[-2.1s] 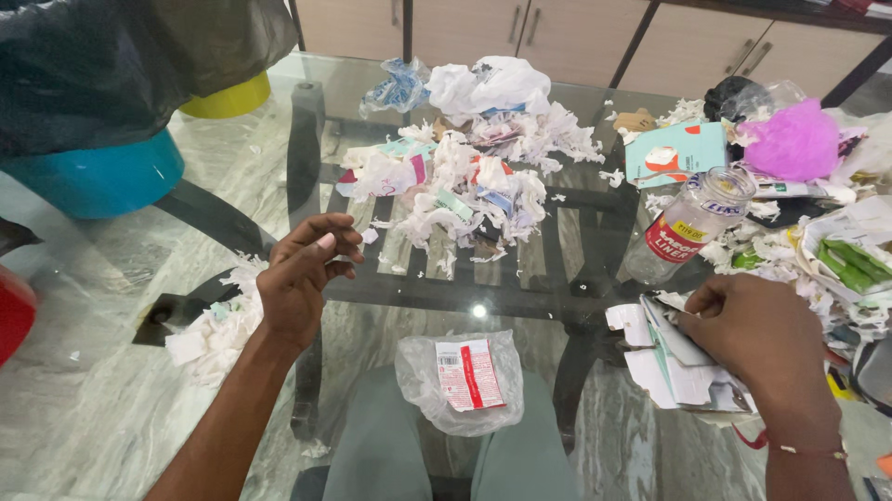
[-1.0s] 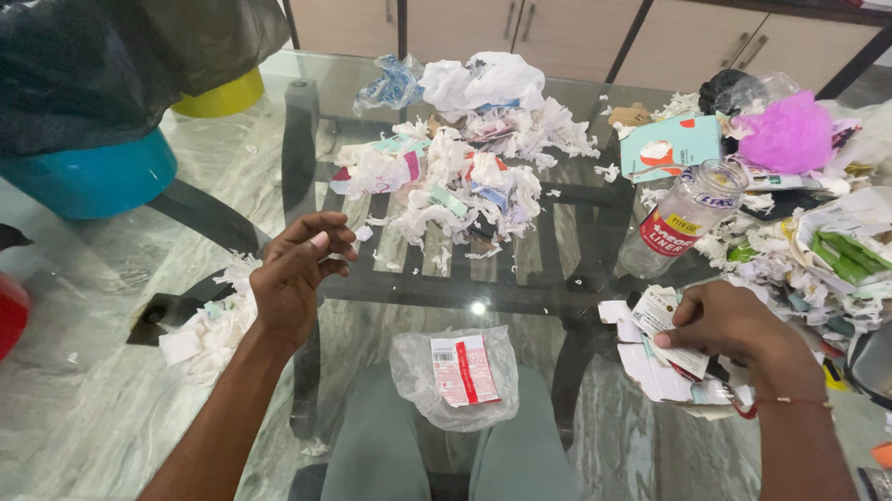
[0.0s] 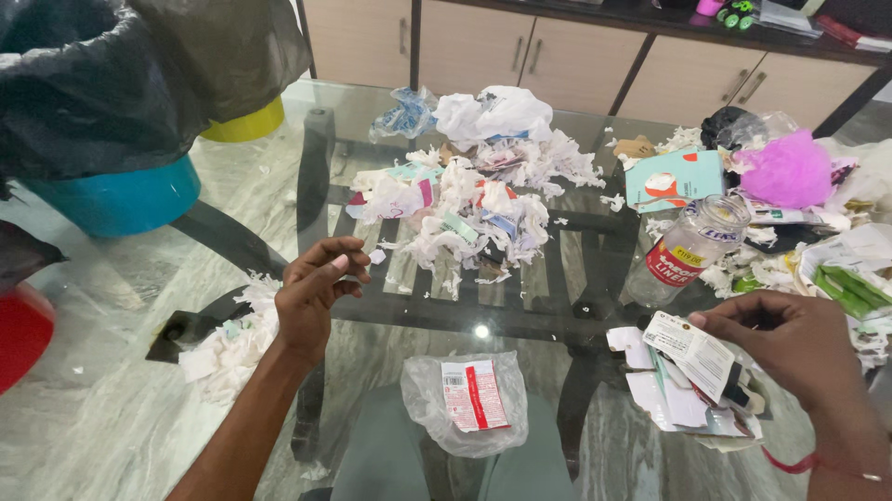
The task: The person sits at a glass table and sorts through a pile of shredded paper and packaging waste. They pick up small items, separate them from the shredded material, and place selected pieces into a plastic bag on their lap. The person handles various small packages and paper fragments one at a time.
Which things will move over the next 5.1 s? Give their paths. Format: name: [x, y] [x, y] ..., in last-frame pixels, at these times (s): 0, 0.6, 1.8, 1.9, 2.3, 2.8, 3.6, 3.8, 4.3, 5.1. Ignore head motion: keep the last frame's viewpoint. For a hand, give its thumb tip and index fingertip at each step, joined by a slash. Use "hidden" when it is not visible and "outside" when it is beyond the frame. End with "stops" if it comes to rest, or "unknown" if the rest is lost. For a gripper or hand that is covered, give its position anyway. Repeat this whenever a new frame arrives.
crumpled white paper clump: hidden hidden hidden hidden [444, 235] [421, 262] [315, 247] [306, 249] [283, 255] hidden
small bunch of white paper shreds: hidden hidden hidden hidden hidden hidden [422, 269] [422, 269] [429, 273] [419, 287]
left hand: [337, 261]/[357, 247] [371, 271]/[368, 266] [387, 283]/[388, 278] [386, 283]/[388, 277] [387, 283]/[389, 278] [403, 280]/[393, 249] [307, 256]/[321, 247] [285, 249]/[289, 252] [291, 268]/[295, 243] [415, 293]/[424, 252]
right hand: [704, 323]/[713, 319] [556, 323]/[571, 317] [441, 282]/[435, 257] [441, 282]/[436, 259] [455, 237]/[459, 216] [445, 251]/[445, 240] [444, 260]/[440, 232] [453, 274]/[437, 268] [450, 278]/[433, 261] [418, 270]/[411, 262]

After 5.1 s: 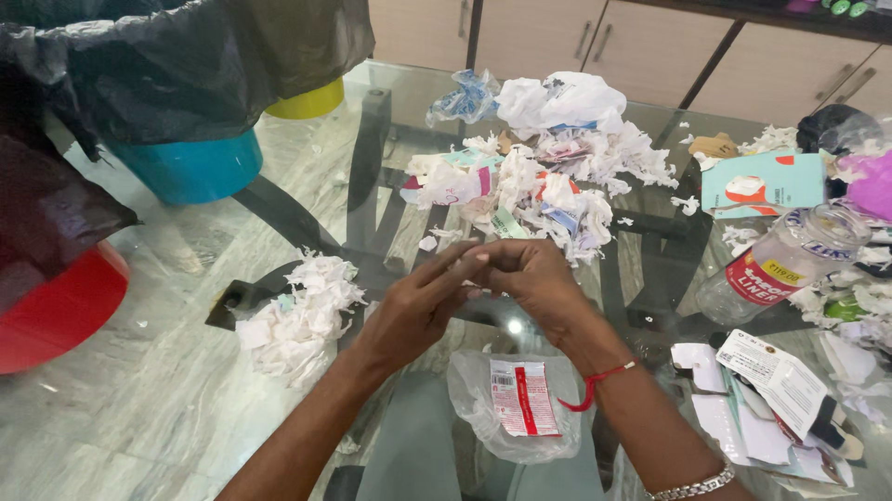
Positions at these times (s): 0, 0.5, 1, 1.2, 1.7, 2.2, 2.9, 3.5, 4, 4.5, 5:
small green printed label with blue stripe: [510, 227] [510, 227] [510, 227] [510, 227] [510, 227] [510, 227] [510, 227] [510, 227] [510, 227] [510, 227] [495, 239]
small bunch of white paper shreds: [474, 285] [377, 263] hidden hidden hidden hidden hidden hidden hidden hidden hidden
small bunch of white paper shreds: [447, 263] [447, 263] [447, 263] [456, 276] [444, 276] [361, 264] hidden hidden hidden hidden hidden
small white paper scraps: [428, 242] [428, 242] [428, 242] [428, 242] [428, 242] [428, 242] [428, 242] [410, 265] [395, 284] [373, 288] [363, 280]
left hand: [470, 292]/[484, 250] [371, 254]/[365, 259] [395, 267]/[401, 245] [424, 286]/[432, 269] [450, 288]/[446, 247] [353, 260]/[357, 246] [338, 239]/[339, 212] [424, 321]/[424, 272] [374, 270]/[387, 232] [352, 253]/[335, 239] [381, 293]/[362, 269]
right hand: [473, 266]/[464, 258] [501, 293]/[497, 264] [483, 300]/[456, 284] [491, 296]/[469, 289] [453, 276]/[449, 257] [491, 282]/[486, 262] [459, 251]/[443, 239] [486, 264]/[471, 248] [419, 294]/[407, 276] [383, 311]/[374, 270] [436, 282]/[424, 244]

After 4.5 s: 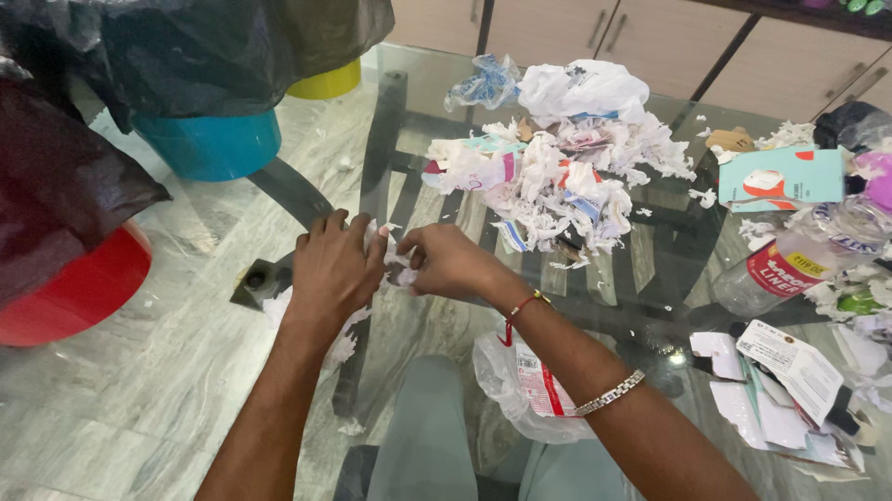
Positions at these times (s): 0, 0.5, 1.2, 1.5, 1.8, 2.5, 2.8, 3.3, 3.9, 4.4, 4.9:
small green printed label with blue stripe: [513, 235] [511, 234] [509, 234] [507, 235] [531, 218] [776, 270] [825, 293] [839, 366] [815, 367] [788, 317] [560, 330]
left hand: [383, 232]/[364, 218] [412, 273]/[392, 248] [435, 262]/[437, 226] [449, 265]/[453, 240] [465, 264]/[466, 239] [528, 295]/[526, 260] [530, 298]/[527, 269] [527, 298]/[526, 273] [527, 298]/[526, 272] [526, 299]/[526, 272] [562, 297]/[579, 291]
right hand: [411, 292]/[401, 251] [468, 264]/[456, 225] [518, 266]/[500, 247] [522, 273]/[507, 248] [541, 254]/[549, 212] [793, 264]/[792, 249] [841, 282]/[838, 273] [853, 362]/[851, 348] [829, 366]/[825, 332] [810, 302]/[804, 312] [582, 312]/[578, 298]

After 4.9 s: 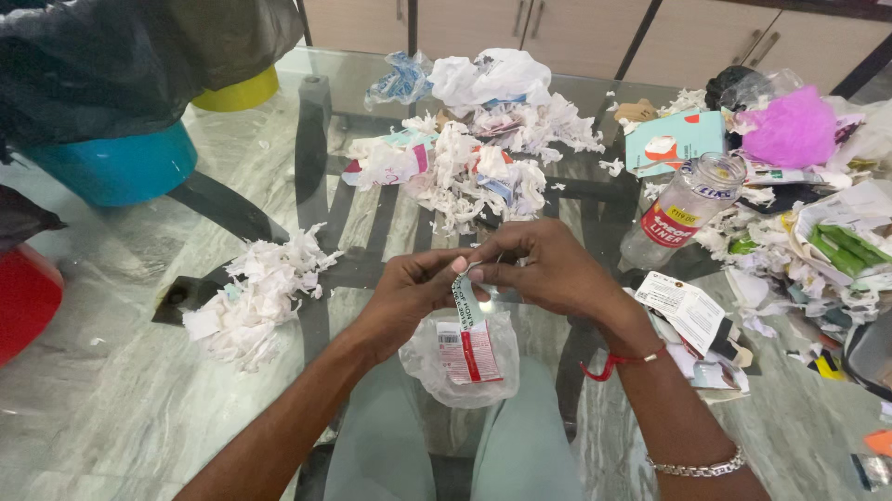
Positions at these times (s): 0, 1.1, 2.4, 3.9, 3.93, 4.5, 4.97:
pink and white plastic wrapper: [386, 164] [386, 164] [386, 164] [403, 162] [402, 162] [412, 166] [426, 145]
small green printed label with blue stripe: [466, 296] [450, 289] hidden [266, 249] stops
left hand: [459, 265]/[479, 259] [446, 259]/[448, 257] [271, 221]/[283, 208] [386, 185]/[391, 177] [387, 183]/[392, 174] [405, 155]/[383, 124] [380, 129]/[357, 119]
right hand: [473, 275]/[473, 264] [452, 263]/[474, 262] [476, 263]/[480, 247] [500, 267]/[492, 257] [500, 268]/[492, 257] [499, 266]/[493, 256] [484, 246]/[489, 215]

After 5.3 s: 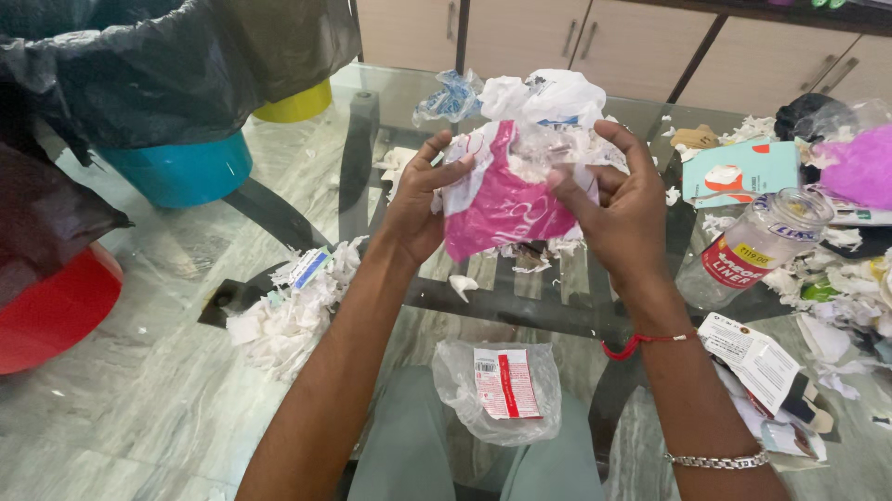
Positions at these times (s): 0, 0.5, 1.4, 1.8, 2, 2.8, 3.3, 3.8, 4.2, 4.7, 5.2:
pink and white plastic wrapper: [511, 188] [534, 192] [519, 187] [541, 181] [543, 174] [486, 206] [490, 198] [507, 216] [522, 212] [518, 192] [537, 228]
left hand: [464, 162]/[453, 133] [467, 183]/[462, 127] [486, 177]/[478, 121] [477, 174]/[471, 131] [480, 169]/[486, 150] [502, 211]/[494, 116] [476, 221]/[503, 126] [488, 221]/[516, 129] [489, 209]/[480, 187] [497, 190]/[485, 152] [491, 204]/[493, 156]
right hand: [555, 181]/[595, 132] [631, 150]/[611, 145] [594, 174]/[597, 160] [624, 161]/[633, 152] [646, 146]/[627, 154] [527, 213]/[533, 186] [534, 205]/[533, 188] [543, 188]/[553, 189] [581, 170]/[591, 172] [552, 209]/[562, 179] [584, 193]/[589, 176]

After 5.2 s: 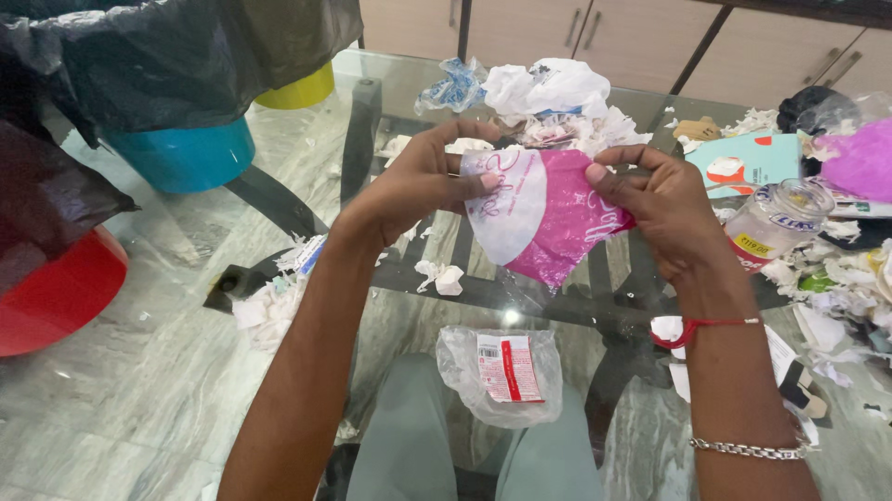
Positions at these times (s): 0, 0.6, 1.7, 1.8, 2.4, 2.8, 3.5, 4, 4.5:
clear plastic bag with red and white label: [502, 374] [502, 374] [502, 374] [505, 375] [485, 343] [424, 258] [473, 306] [536, 362] [527, 360]
pink and white plastic wrapper: [541, 212] [536, 172] [578, 243] [582, 243] [567, 279] [539, 340] [545, 376] [586, 419] [587, 413]
left hand: [495, 186]/[497, 138] [523, 173]/[519, 166] [488, 348]/[467, 301] [485, 376]/[490, 322] [469, 348]/[478, 318] [414, 277]/[432, 239] [466, 314]/[477, 284] [519, 369]/[529, 337] [508, 369]/[500, 323]
right hand: [589, 175]/[594, 159] [591, 179]/[592, 179] [607, 247]/[612, 229] [609, 246]/[611, 225] [601, 273]/[595, 252] [550, 357]/[542, 340] [588, 381]/[555, 351] [596, 327]/[601, 308] [601, 364]/[578, 318]

